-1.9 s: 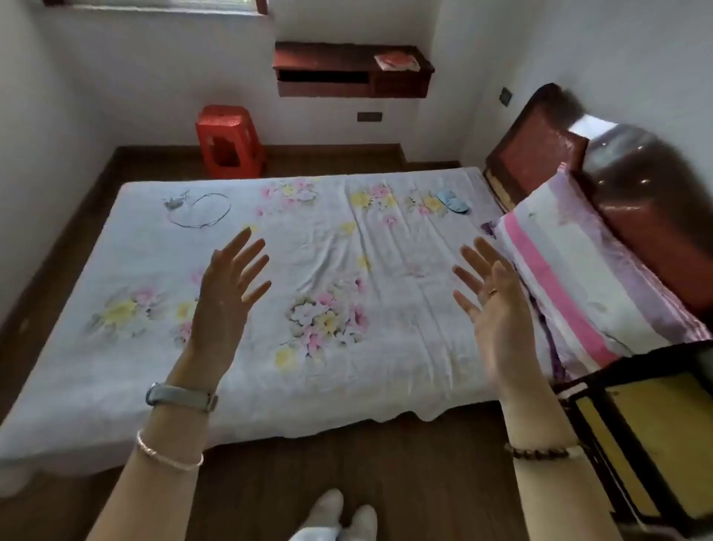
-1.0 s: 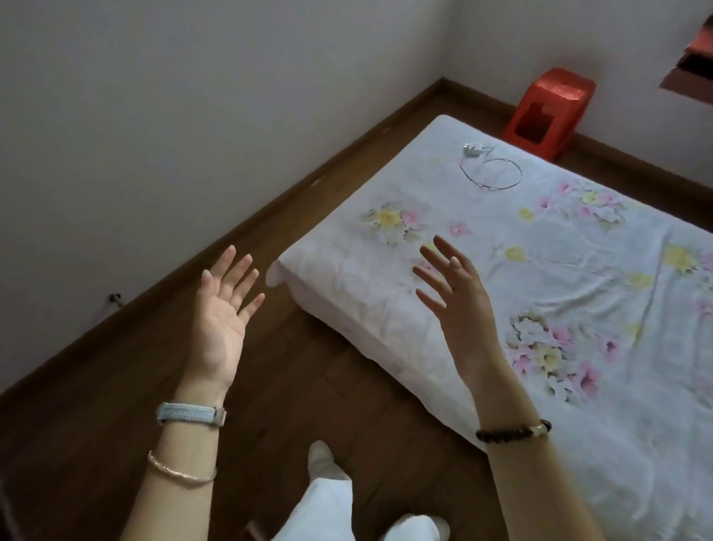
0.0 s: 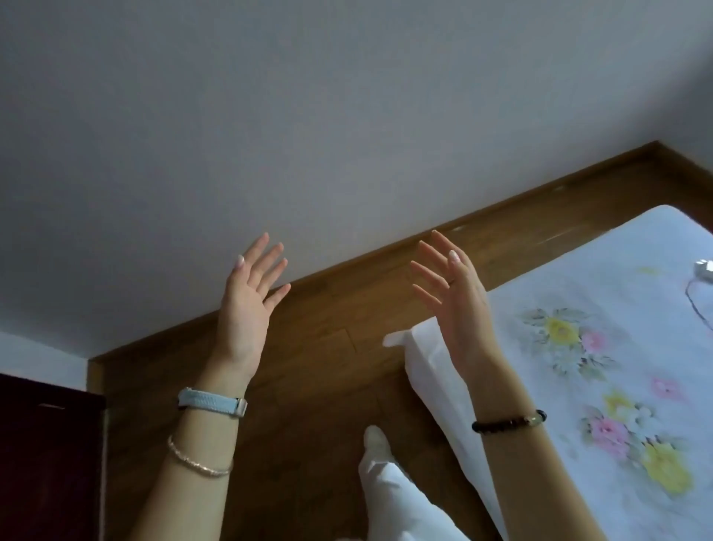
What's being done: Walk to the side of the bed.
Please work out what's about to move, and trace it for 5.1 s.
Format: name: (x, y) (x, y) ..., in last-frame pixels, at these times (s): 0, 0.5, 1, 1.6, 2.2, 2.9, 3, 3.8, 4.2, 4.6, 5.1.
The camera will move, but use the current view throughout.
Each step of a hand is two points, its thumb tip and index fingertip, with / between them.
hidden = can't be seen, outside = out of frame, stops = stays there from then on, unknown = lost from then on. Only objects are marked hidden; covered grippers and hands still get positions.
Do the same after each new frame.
left hand: (242, 253)/(273, 231) (228, 157)/(253, 144) (272, 60)/(295, 59) (414, 25)/(433, 33) (542, 3)/(561, 14) outside/(693, 1) outside/(706, 2) outside outside outside outside
right hand: (450, 249)/(429, 231) (406, 146)/(394, 139) (402, 76)/(398, 76) (515, 77)/(506, 67) (634, 57)/(629, 50) outside outside outside outside outside outside

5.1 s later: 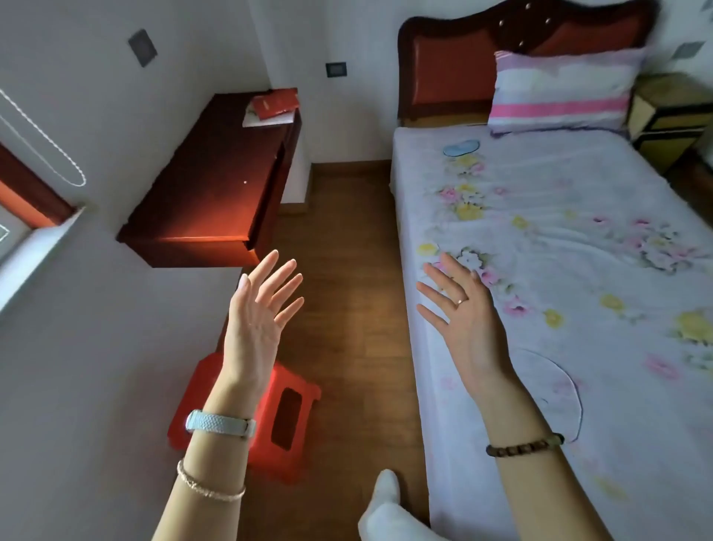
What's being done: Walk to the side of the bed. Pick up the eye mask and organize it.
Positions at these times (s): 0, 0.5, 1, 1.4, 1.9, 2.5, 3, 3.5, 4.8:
light blue eye mask with black strap: (461, 148) (461, 148) (461, 148) (461, 148) (461, 148) (461, 148) (461, 148) (461, 148) (478, 72)
left hand: (249, 276)/(278, 252) (293, 157)/(313, 147) (319, 78)/(335, 78) (341, 57)/(354, 58) (365, 30)/(376, 33) (398, 31)/(409, 35) (440, 63)/(444, 68) (449, 127)/(452, 128) (462, 97)/(464, 95)
right hand: (465, 269)/(435, 255) (450, 165)/(427, 158) (436, 88)/(421, 82) (433, 67)/(421, 60) (443, 34)/(432, 30) (458, 37)/(453, 31) (474, 60)/(473, 59) (479, 122)/(480, 123) (485, 74)/(485, 68)

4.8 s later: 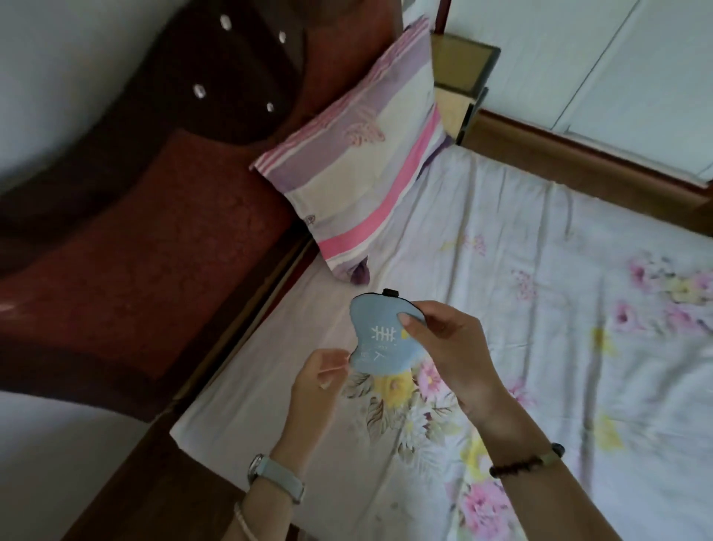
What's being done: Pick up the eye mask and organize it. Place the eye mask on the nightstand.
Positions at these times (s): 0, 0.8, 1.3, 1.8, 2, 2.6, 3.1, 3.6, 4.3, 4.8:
light blue eye mask with black strap: (384, 334) (488, 359) (529, 381) (511, 403) (592, 412) (604, 454) (545, 407) (553, 428) outside hidden
left hand: (347, 366)/(349, 359) (476, 356)/(463, 292) (499, 386)/(501, 312) (481, 404)/(441, 325) (496, 430)/(500, 335) (513, 359)/(523, 310) (474, 371)/(503, 332) (515, 448)/(502, 360) outside unknown
right hand: (400, 318)/(399, 314) (581, 429)/(554, 394) (531, 406)/(549, 383) (689, 350)/outside (690, 310)/outside (678, 348)/(699, 371) (609, 429)/(607, 436) (620, 452)/(629, 417) outside unknown

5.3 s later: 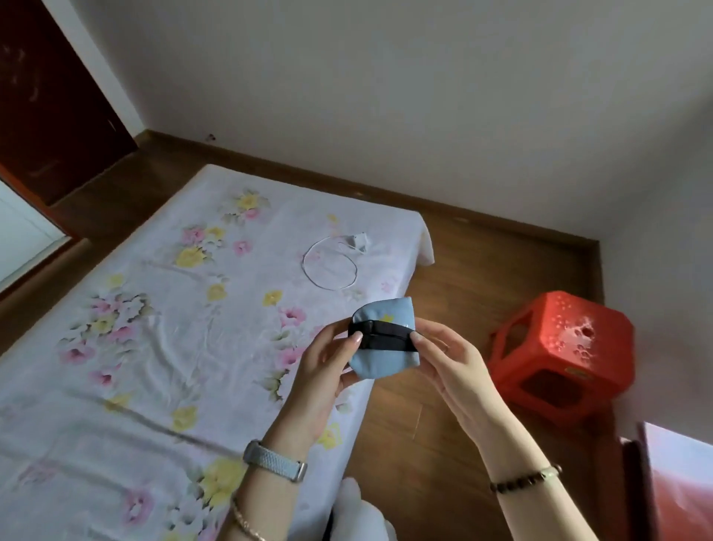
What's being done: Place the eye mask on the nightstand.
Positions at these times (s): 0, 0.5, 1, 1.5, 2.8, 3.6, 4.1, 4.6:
light blue eye mask with black strap: (383, 337) (455, 230) (488, 164) (522, 113) (422, 36) (328, 30) (253, 19) (193, 21)
left hand: (358, 334)/(364, 321) (436, 224)/(440, 218) (471, 160)/(477, 156) (509, 108)/(510, 106) (416, 35)/(410, 36) (324, 32)/(320, 29) (248, 20)/(244, 18) (189, 23)/(186, 22)
right hand: (414, 336)/(408, 325) (482, 227)/(474, 224) (511, 163)/(506, 161) (542, 113)/(536, 110) (432, 32)/(428, 29) (332, 25)/(326, 25) (259, 13)/(252, 14) (197, 15)/(191, 17)

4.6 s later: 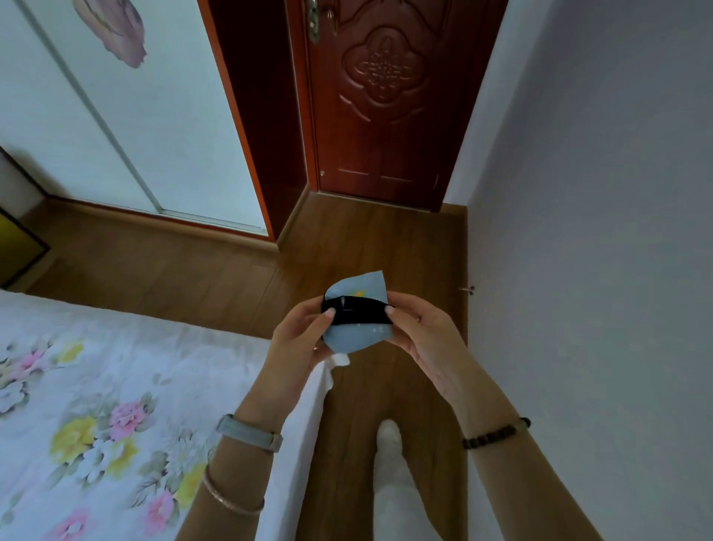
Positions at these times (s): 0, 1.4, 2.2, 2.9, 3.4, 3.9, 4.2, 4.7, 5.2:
light blue eye mask with black strap: (356, 312) (215, 110) (80, 89) outside outside outside outside outside outside
left hand: (328, 313)/(336, 302) (201, 114)/(199, 114) (70, 93)/(67, 95) outside outside outside outside outside outside
right hand: (389, 310)/(381, 296) (229, 101)/(221, 99) (90, 78)/(79, 80) outside outside outside outside outside outside

